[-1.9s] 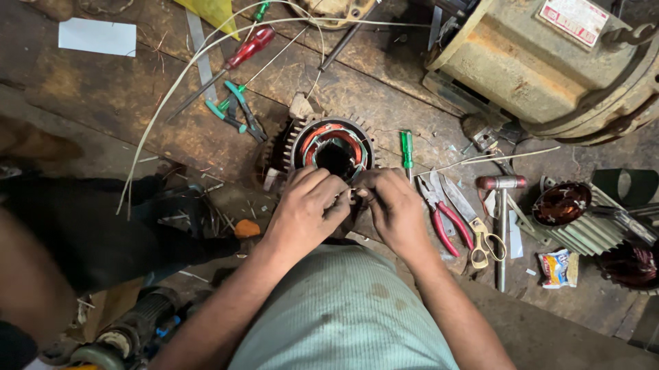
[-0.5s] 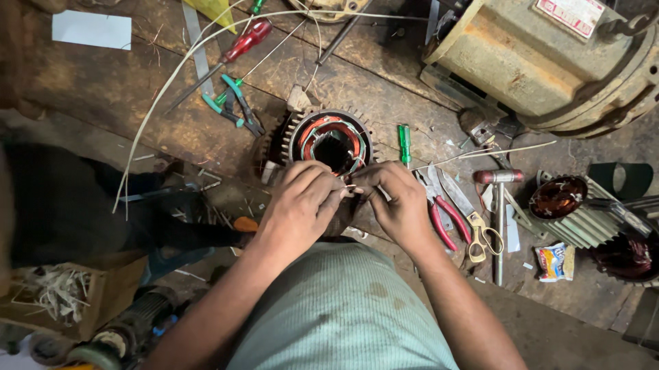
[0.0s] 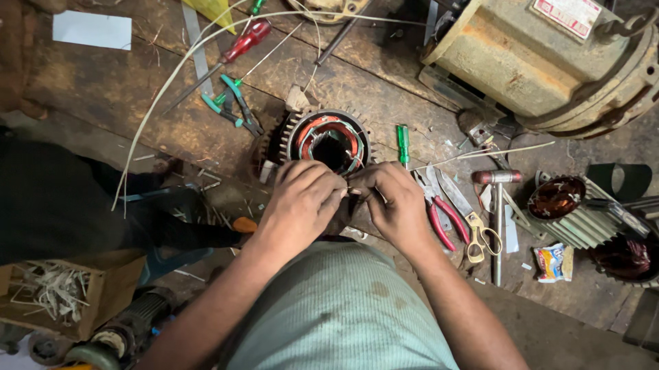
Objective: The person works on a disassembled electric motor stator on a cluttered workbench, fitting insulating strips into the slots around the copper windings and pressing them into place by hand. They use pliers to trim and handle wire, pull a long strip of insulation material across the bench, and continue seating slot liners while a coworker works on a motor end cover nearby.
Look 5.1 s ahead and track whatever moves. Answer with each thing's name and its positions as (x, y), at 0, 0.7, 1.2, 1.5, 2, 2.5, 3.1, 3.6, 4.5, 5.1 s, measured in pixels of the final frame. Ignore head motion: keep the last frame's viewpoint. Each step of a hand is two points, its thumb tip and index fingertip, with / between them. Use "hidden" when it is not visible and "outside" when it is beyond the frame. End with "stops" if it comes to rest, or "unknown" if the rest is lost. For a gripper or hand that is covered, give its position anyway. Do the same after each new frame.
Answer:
finned motor stator with copper windings: (327, 146) (327, 146) (327, 146) (327, 146) (327, 146) (327, 146) (327, 146) (334, 160) (335, 163) (338, 164)
left hand: (339, 195)/(340, 188) (331, 191)/(335, 179) (355, 184)/(350, 181) (356, 190)/(355, 177) (351, 181)/(345, 179) (344, 181)/(346, 177) (311, 184)/(324, 171) (374, 161)/(386, 154) (368, 162)/(372, 150) (363, 158)/(367, 146)
right hand: (362, 190)/(361, 187) (370, 188)/(372, 178) (378, 184)/(379, 180) (378, 182)/(379, 175) (372, 186)/(372, 175) (372, 176)/(371, 168) (373, 192)/(375, 185) (358, 182)/(384, 179) (371, 181)/(383, 168) (362, 180)/(376, 166)

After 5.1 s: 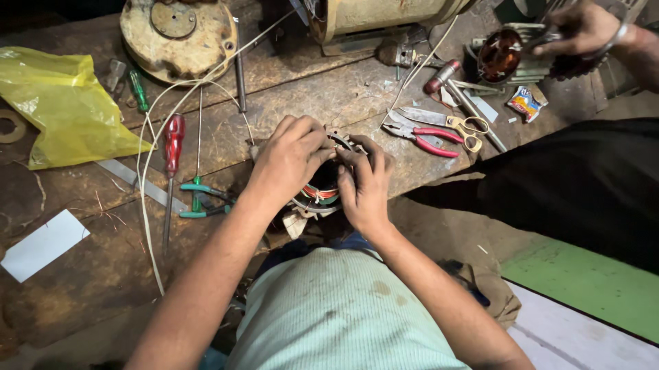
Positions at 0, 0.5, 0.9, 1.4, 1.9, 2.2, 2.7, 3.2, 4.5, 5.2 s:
finned motor stator with copper windings: (319, 180) (315, 166) (315, 171) (315, 171) (315, 171) (315, 171) (311, 174) (289, 156) (302, 154) (302, 154)
teal-handled pliers: (208, 200) (208, 200) (208, 200) (208, 200) (208, 200) (208, 200) (208, 200) (247, 231) (248, 213) (221, 214)
dirty brown rag: hidden hidden (332, 219) (332, 219) (332, 219) (332, 219) (347, 214) (338, 151) (350, 140) (350, 140)
left hand: (329, 155)/(325, 144) (326, 204)/(324, 190) (287, 185)/(295, 167) (231, 201)/(212, 188) (212, 146)/(209, 136) (257, 211)/(256, 138) (258, 206)/(256, 152) (312, 205)/(257, 195) (224, 201)/(202, 194) (259, 226)/(248, 216)
right hand: (342, 170)/(343, 151) (342, 170)/(333, 144) (354, 177)/(362, 143) (346, 226)/(360, 192) (354, 211)/(354, 195) (357, 213)/(368, 181) (355, 188)/(349, 185) (320, 125)/(313, 115) (473, 187)/(456, 183) (448, 191)/(438, 198)

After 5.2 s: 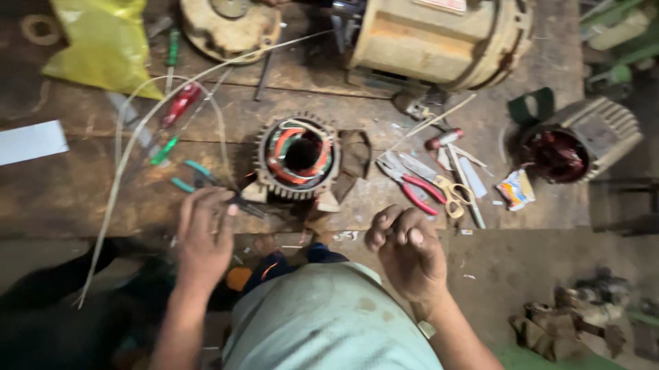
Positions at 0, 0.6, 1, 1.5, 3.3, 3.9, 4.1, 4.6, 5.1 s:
finned motor stator with copper windings: (299, 156) (299, 156) (300, 156) (292, 154) (295, 153) (289, 151) (300, 163) (281, 155) (277, 158)
left hand: (233, 208)/(227, 195) (261, 197)/(242, 178) (279, 214)/(272, 204) (281, 236)/(280, 235) (300, 219)/(319, 204) (314, 187)/(338, 132) (309, 162)/(296, 102) (277, 181)/(281, 168) (290, 211)/(297, 185)
right hand: (416, 235)/(405, 239) (329, 221)/(340, 199) (355, 198)/(355, 185) (311, 221)/(306, 192) outside (355, 248)/(359, 215) (344, 237)/(344, 204) (336, 208)/(325, 185) (340, 257)/(317, 239)

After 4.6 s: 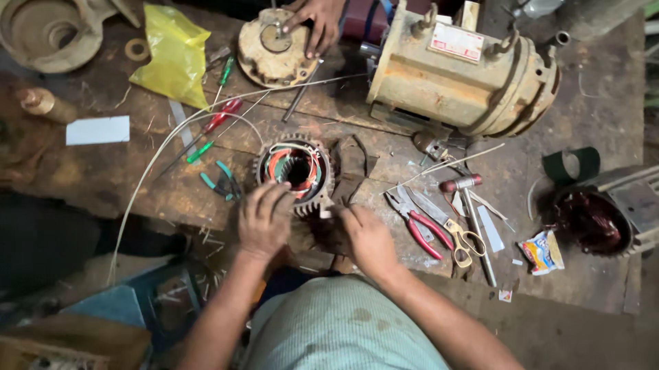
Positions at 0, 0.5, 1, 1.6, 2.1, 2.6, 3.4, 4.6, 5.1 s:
short white insulation sleeve: (417, 177) (417, 177) (417, 177) (417, 177) (377, 224) (332, 276) (314, 218) (289, 201) (360, 218)
left hand: (289, 196)/(293, 185) (296, 227)/(306, 204) (310, 192)/(301, 178) (300, 258)/(304, 254) (316, 268)/(313, 266) (322, 260)/(321, 263) (327, 278)/(325, 273) (313, 265)/(316, 255) (297, 211)/(302, 202)
right hand: (342, 233)/(334, 209) (326, 278)/(306, 254) (340, 197)/(344, 192) (345, 254)/(339, 246) (418, 173)/(406, 160) (373, 268)/(371, 258) (339, 232)/(337, 225) (311, 225)/(310, 210) (387, 272)/(391, 266)

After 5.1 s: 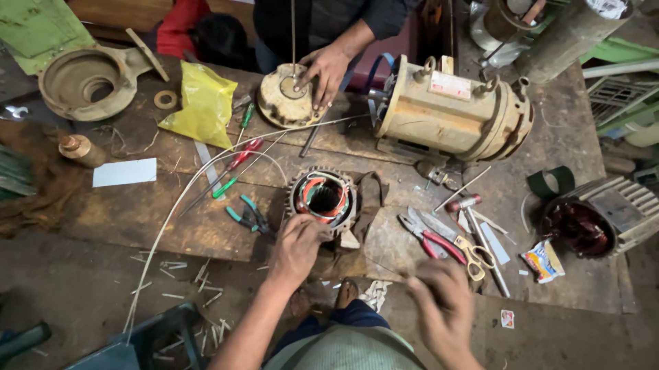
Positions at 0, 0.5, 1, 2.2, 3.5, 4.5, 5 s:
short white insulation sleeve: (388, 235) (470, 246) (567, 258) (593, 257) (489, 243) (398, 236) (364, 262)
left hand: (319, 238)/(324, 229) (356, 253)/(370, 243) (492, 275)/(490, 263) (499, 279)/(500, 265) (414, 259)/(411, 240) (349, 249)/(357, 231) (324, 254)/(343, 239)
right hand: (413, 286)/(415, 280) outside/(658, 293) (544, 268)/(547, 250) (529, 265)/(541, 253) (437, 250)/(438, 250) (481, 235)/(467, 239) (459, 335)/(457, 325)

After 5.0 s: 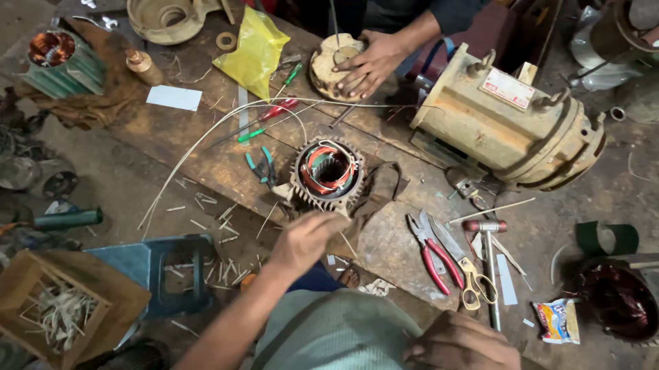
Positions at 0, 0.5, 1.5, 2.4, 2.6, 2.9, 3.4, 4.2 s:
long white insulation sleeve: (232, 113) (232, 113) (357, 286) (374, 337) (395, 311) (369, 302) (370, 279) (397, 307)
short white insulation sleeve: (347, 243) (317, 217) (317, 217) (340, 239) (338, 239) (336, 240) (332, 242) (333, 220)
left hand: (324, 226)/(345, 218) (227, 180)/(215, 167) (242, 271)/(248, 259) (335, 251)/(352, 236) (330, 227)/(347, 220) (322, 252)/(346, 238) (336, 248)/(348, 239) (382, 299)/(398, 284)
right hand: (421, 353)/(423, 342) (483, 296)/(491, 284) (354, 318)/(361, 287) (384, 362)/(387, 344) (382, 310)/(390, 299) (347, 267)/(354, 252) (350, 273)/(356, 261) (398, 312)/(411, 310)

